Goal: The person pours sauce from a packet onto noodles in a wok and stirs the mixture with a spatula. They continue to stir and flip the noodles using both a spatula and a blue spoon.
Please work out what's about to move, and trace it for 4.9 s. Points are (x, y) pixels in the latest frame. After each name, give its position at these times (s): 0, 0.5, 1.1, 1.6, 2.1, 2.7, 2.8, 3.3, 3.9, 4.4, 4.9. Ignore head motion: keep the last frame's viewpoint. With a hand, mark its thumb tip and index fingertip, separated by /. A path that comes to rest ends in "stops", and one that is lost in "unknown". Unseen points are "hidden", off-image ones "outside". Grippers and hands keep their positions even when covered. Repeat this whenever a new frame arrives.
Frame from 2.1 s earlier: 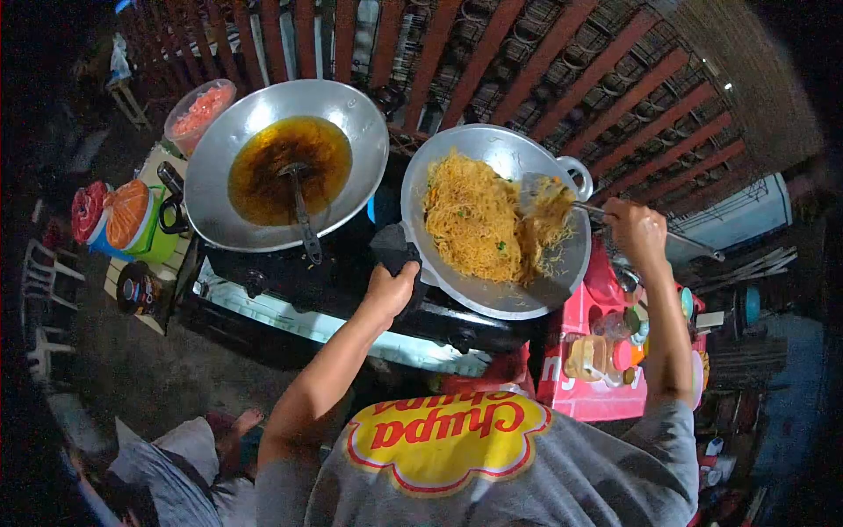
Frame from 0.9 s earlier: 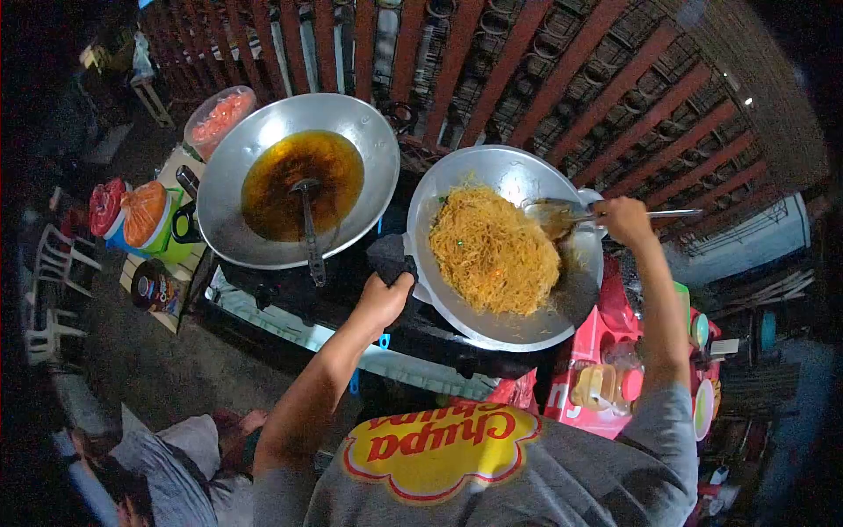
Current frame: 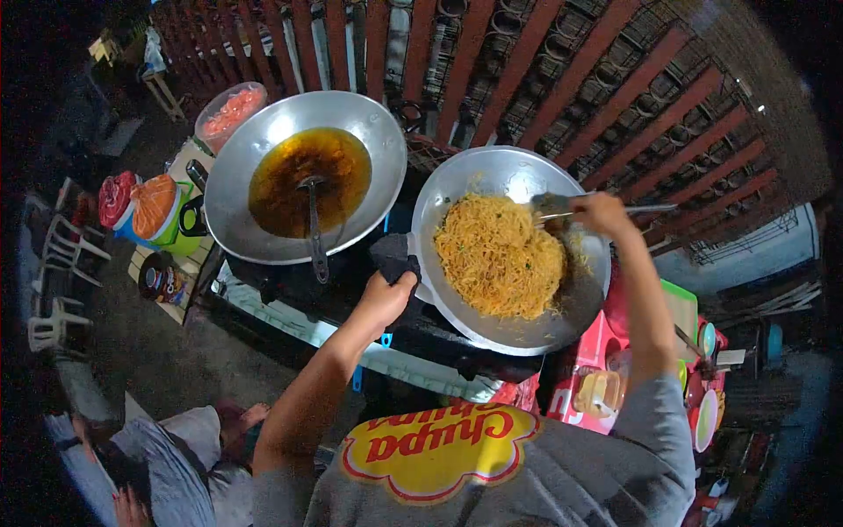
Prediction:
long metal spatula: (582, 212) (599, 223) (621, 237) (596, 240) (618, 227) (595, 226) (603, 220) (604, 248) (644, 312) (612, 267) (613, 253)
right hand: (578, 219)/(576, 211) (603, 232)/(604, 225) (626, 238)/(625, 231) (596, 247)/(597, 241) (628, 231)/(630, 225) (601, 231)/(602, 225) (614, 231)/(611, 223) (606, 255)/(597, 241) (641, 307)/(640, 303) (599, 261)/(602, 259) (607, 251)/(607, 240)

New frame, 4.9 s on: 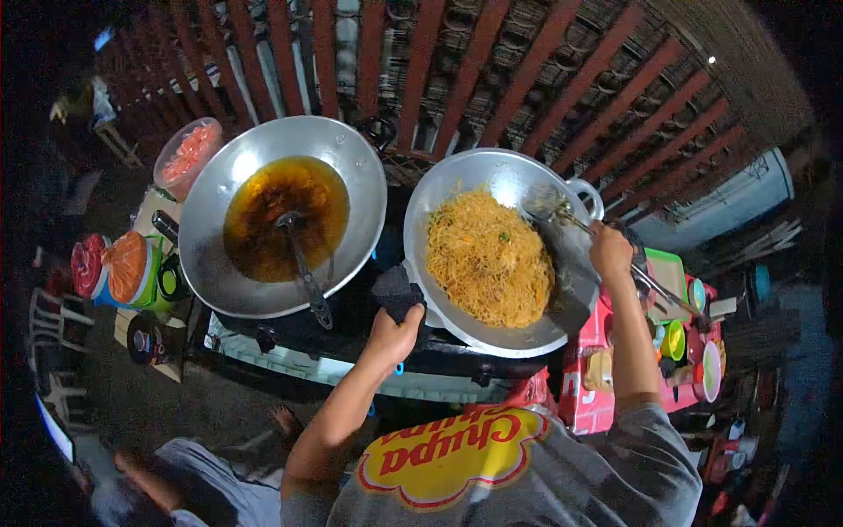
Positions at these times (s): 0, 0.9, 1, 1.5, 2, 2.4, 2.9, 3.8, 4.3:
long metal spatula: (603, 240) (577, 192) (552, 210) (606, 204) (585, 223) (563, 247) (592, 235) (573, 257) (612, 237)
right hand: (597, 239)/(595, 229) (578, 199)/(575, 195) (541, 214)/(539, 209) (603, 204)/(598, 200) (589, 229)/(588, 222) (574, 247)/(573, 238) (599, 241)/(596, 232) (561, 262)/(564, 258) (617, 244)/(621, 238)

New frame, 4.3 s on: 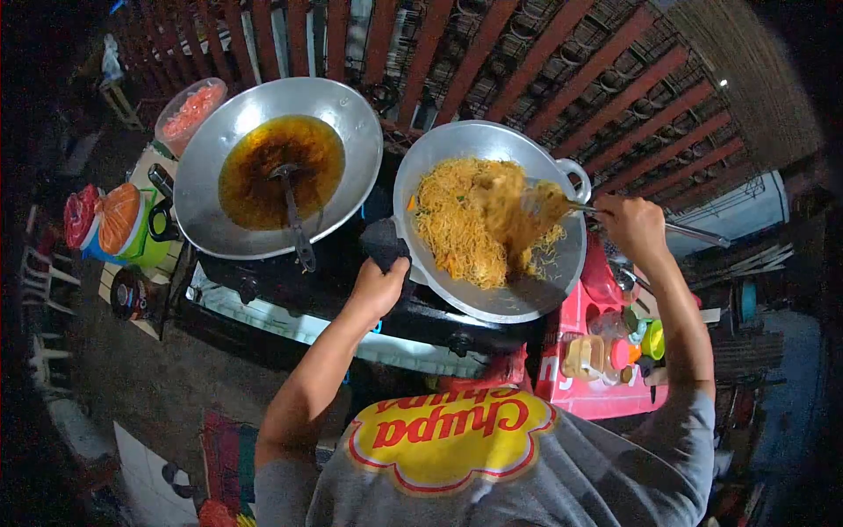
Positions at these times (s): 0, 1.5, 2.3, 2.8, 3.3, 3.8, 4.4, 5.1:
long metal spatula: (599, 212) (574, 209) (540, 251) (521, 253) (495, 256) (489, 239) (526, 239) (562, 250)
black cloth: (383, 244) (387, 244) (394, 247) (380, 258) (363, 272) (384, 265) (379, 272) (387, 263)
aluminium wok with noodles: (490, 221) (489, 220) (490, 214) (480, 218) (468, 223) (468, 220) (490, 222) (494, 222)
pile of fried noodles: (482, 220) (479, 219) (491, 211) (483, 216) (470, 223) (469, 229) (487, 220) (500, 224)
left hand: (404, 258)/(403, 253) (406, 261)/(402, 251) (419, 265)/(408, 282) unknown
right hand: (604, 219)/(608, 215) (591, 217)/(585, 210) (544, 258)/(544, 251) unknown

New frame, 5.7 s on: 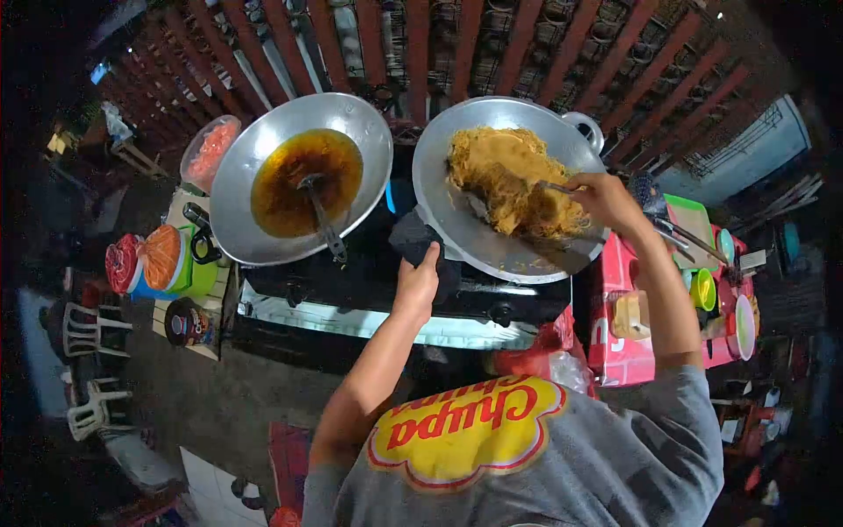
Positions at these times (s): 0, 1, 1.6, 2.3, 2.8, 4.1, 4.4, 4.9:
long metal spatula: (569, 191) (562, 218) (562, 218) (562, 218) (562, 218) (563, 217) (510, 229) (494, 220)
blue silicone spoon: (391, 202) (391, 202) (406, 244) (475, 237) (481, 190) (637, 224) (571, 270) (602, 229)
black cloth: (418, 242) (364, 305) (343, 346) (356, 354) (366, 358) (612, 319) (503, 328) (484, 325)
left hand: (437, 243)/(427, 246) (366, 304)/(370, 290) (353, 359)/(342, 342) (361, 356)/(360, 340) (369, 360)/(371, 349) (621, 282)/(634, 300) (503, 272)/(527, 286) (470, 271)/(494, 279)
right hand: (575, 197)/(569, 189) (527, 287)/(530, 268) (410, 289)/(410, 271) (540, 297)/(514, 262) (516, 239)/(501, 208) (666, 271)/(662, 248) (621, 295)/(612, 276) (655, 247)/(641, 234)

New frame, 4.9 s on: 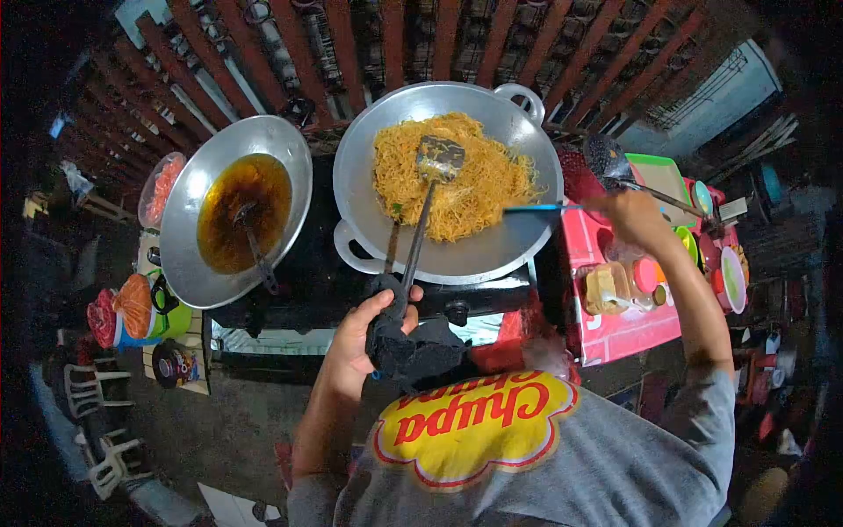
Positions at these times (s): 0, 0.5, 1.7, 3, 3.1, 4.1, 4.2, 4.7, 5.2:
long metal spatula: (423, 221) (422, 223) (399, 213) (363, 237) (364, 233) (396, 241) (388, 237) (390, 243) (376, 224)
blue silicone spoon: (553, 207) (555, 130) (574, 136) (411, 128) (432, 132) (473, 165) (475, 163) (474, 174) (530, 127)
black cloth: (411, 345) (410, 350) (381, 350) (347, 374) (345, 368) (361, 388) (358, 394) (371, 403) (352, 354)
left hand: (385, 292)/(417, 293) (378, 303)/(416, 302) (369, 323)/(394, 315) (352, 365)/(367, 346) (348, 356)/(365, 339) (363, 357)/(386, 341) (361, 359)/(387, 342) (367, 365)/(390, 351) (360, 357)/(342, 327)
right hand: (613, 220)/(596, 208) (590, 125)/(578, 123) (610, 166)/(599, 152) (461, 123)/(446, 116) (478, 135)/(465, 123) (518, 205)/(503, 183) (526, 211)/(513, 187) (512, 215)/(503, 197) (575, 191)/(572, 164)

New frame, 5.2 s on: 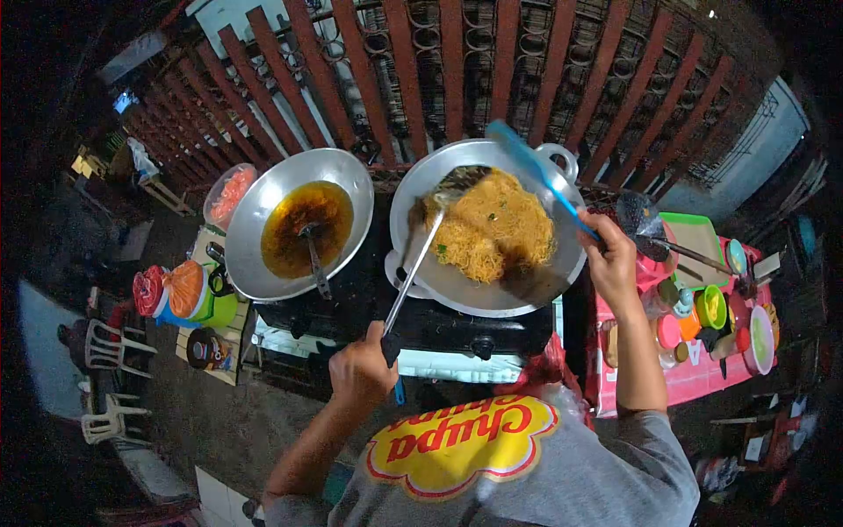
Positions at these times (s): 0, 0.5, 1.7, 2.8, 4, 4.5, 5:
long metal spatula: (421, 257) (436, 271) (430, 266) (409, 258) (541, 250) (598, 217) (611, 211)
blue silicone spoon: (547, 182) (499, 226) (543, 225) (410, 293) (401, 294) (401, 294) hidden
black cloth: (382, 356) (387, 359) (391, 361) (374, 389) (385, 399) (380, 325) (398, 290)
left hand: (388, 361)/(378, 332) (393, 370)/(385, 332) (404, 368)/(388, 335) (395, 352)/(400, 332) (371, 382)/(407, 384) (353, 302)/(382, 293) (399, 276)/(376, 285)
right hand: (586, 238)/(583, 214) (557, 257)/(543, 238) (570, 265)/(564, 253) (422, 340)/(422, 327) (548, 278)/(553, 254) (625, 241)/(621, 222) (625, 222)/(617, 201)

